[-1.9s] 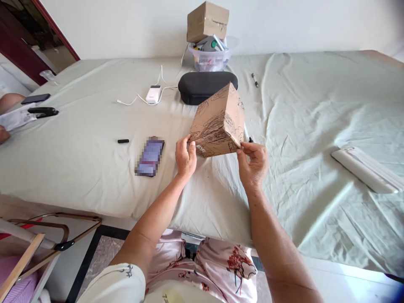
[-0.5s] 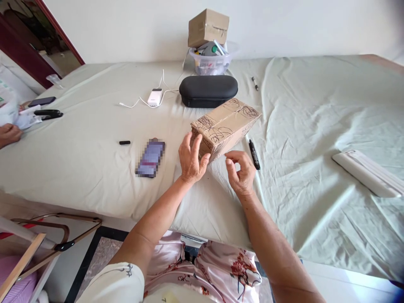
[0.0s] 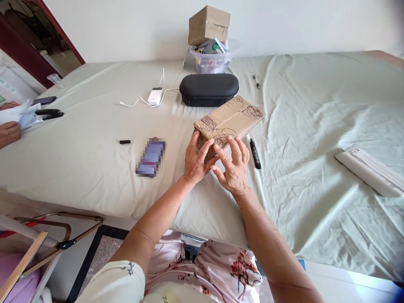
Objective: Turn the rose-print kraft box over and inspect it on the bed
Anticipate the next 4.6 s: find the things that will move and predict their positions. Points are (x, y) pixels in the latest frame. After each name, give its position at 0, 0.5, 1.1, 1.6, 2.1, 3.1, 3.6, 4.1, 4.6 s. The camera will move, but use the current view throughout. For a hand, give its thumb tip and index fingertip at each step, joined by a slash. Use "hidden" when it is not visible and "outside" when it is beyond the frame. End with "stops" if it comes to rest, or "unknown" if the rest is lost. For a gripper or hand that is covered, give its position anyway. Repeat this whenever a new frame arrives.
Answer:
rose-print kraft cardboard box: (227, 126) (236, 132) (227, 132) (224, 130) (222, 138) (219, 135) (213, 132) (219, 132) (218, 131)
left hand: (220, 156)/(211, 140) (211, 156)/(211, 142) (195, 150)/(192, 132) (193, 150)/(186, 137) (191, 144)/(188, 136) (209, 155)/(217, 142) (219, 159)/(209, 136) (209, 154)/(211, 140) (200, 147)/(202, 136)
right hand: (209, 166)/(211, 146) (240, 150)/(248, 134) (240, 152)/(254, 135) (234, 156)/(247, 137) (255, 150)/(261, 140) (228, 154)/(232, 140) (222, 160)/(220, 151) (235, 152)/(233, 143) (239, 149)/(238, 147)

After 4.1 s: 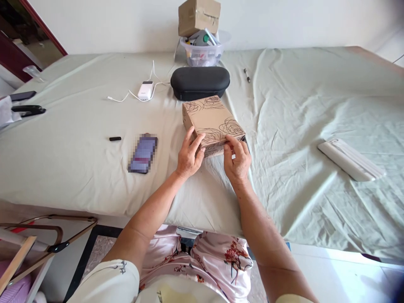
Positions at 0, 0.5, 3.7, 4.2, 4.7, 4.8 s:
left hand: (202, 148)/(204, 134) (192, 141)/(194, 130) (188, 150)/(191, 141) (190, 150)/(191, 141) (189, 148)/(189, 137) (189, 147)/(189, 136)

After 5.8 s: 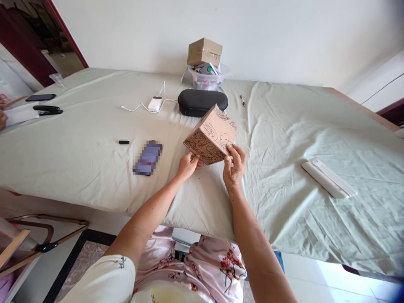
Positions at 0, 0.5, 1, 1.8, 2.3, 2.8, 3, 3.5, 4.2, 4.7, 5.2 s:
rose-print kraft cardboard box: (211, 136) (207, 138) (207, 137) (215, 135) (208, 133) (207, 136) (205, 136) (213, 134) (220, 141) (215, 138) (212, 137)
left hand: (199, 153)/(198, 157) (186, 149)/(184, 144) (188, 148)/(187, 146) (190, 151)/(188, 139) (192, 155)/(190, 149) (188, 146)/(183, 140) (188, 147)/(177, 134) (205, 158)/(200, 141) (199, 155)/(198, 140) (190, 153)/(187, 140) (187, 155)/(185, 151)
right hand: (227, 156)/(226, 146) (221, 154)/(219, 147) (216, 160)/(218, 160) (232, 154)/(231, 155) (215, 159)/(219, 151) (204, 165)/(203, 166) (200, 167)/(196, 165) (197, 169)/(200, 150) (235, 154)/(248, 139) (225, 159)/(245, 141) unknown

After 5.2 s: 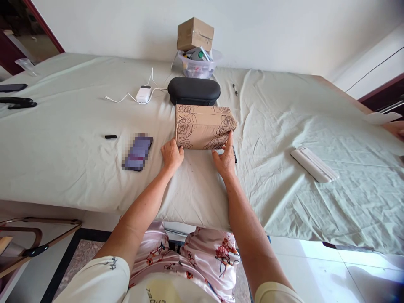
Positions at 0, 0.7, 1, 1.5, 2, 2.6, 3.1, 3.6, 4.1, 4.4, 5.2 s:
rose-print kraft cardboard box: (205, 128) (206, 128) (205, 130) (203, 133) (204, 134) (199, 134) (198, 130) (201, 130) (197, 129) stops
left hand: (179, 148)/(178, 143) (179, 138)/(176, 134) (181, 138)/(176, 133) (180, 138)/(175, 133) (181, 139)/(175, 134) (188, 141)/(177, 128) (205, 153)/(194, 135) (195, 148)/(194, 135) (178, 138)/(176, 129) (177, 137)/(168, 126) (204, 160)/(207, 144)

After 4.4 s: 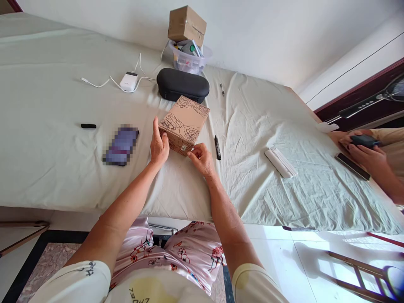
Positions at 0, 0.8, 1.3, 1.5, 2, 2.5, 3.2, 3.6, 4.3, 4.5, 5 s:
rose-print kraft cardboard box: (184, 125) (185, 126) (185, 127) (187, 128) (188, 128) (189, 121) (186, 118) (181, 112) (190, 114) (202, 122) (205, 124)
left hand: (166, 130)/(156, 118) (192, 155)/(195, 140) (183, 148)/(190, 137) (172, 138)/(174, 126) (166, 131)/(162, 121) (171, 136)/(169, 124) (177, 136)/(171, 134) (179, 138)/(167, 124) (187, 147)/(163, 121) (190, 150)/(171, 123) (185, 149)/(171, 123)
right hand: (186, 151)/(194, 150) (207, 143)/(217, 132) (202, 144)/(203, 136) (207, 143)/(206, 136) (211, 142)/(208, 135) (208, 141)/(209, 137) (205, 142)/(211, 138) (195, 145)/(196, 141) (194, 146)/(194, 138) (209, 150)/(223, 133) (218, 150)/(226, 132)

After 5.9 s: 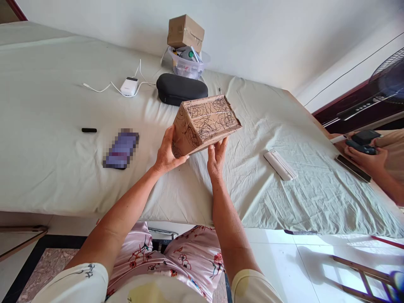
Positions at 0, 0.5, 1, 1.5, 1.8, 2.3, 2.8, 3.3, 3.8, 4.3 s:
rose-print kraft cardboard box: (204, 125) (185, 121) (188, 130) (189, 129) (188, 128) (184, 126) (185, 128) (190, 132) (187, 130) (185, 128)
left hand: (188, 157)/(172, 125) (171, 136)/(164, 122) (169, 134)/(173, 133) (184, 150)/(188, 138) (182, 148)/(187, 138) (182, 144)/(176, 130) (186, 149)/(184, 136) (169, 144)/(179, 140) (161, 140)/(167, 131) (165, 141)/(161, 131)
right hand: (211, 146)/(227, 130) (193, 150)/(202, 135) (201, 147)/(205, 139) (189, 151)/(188, 140) (189, 150)/(189, 140) (196, 150)/(194, 141) (193, 153)/(187, 143) (210, 147)/(209, 137) (211, 146)/(209, 144) (202, 150)/(205, 144)

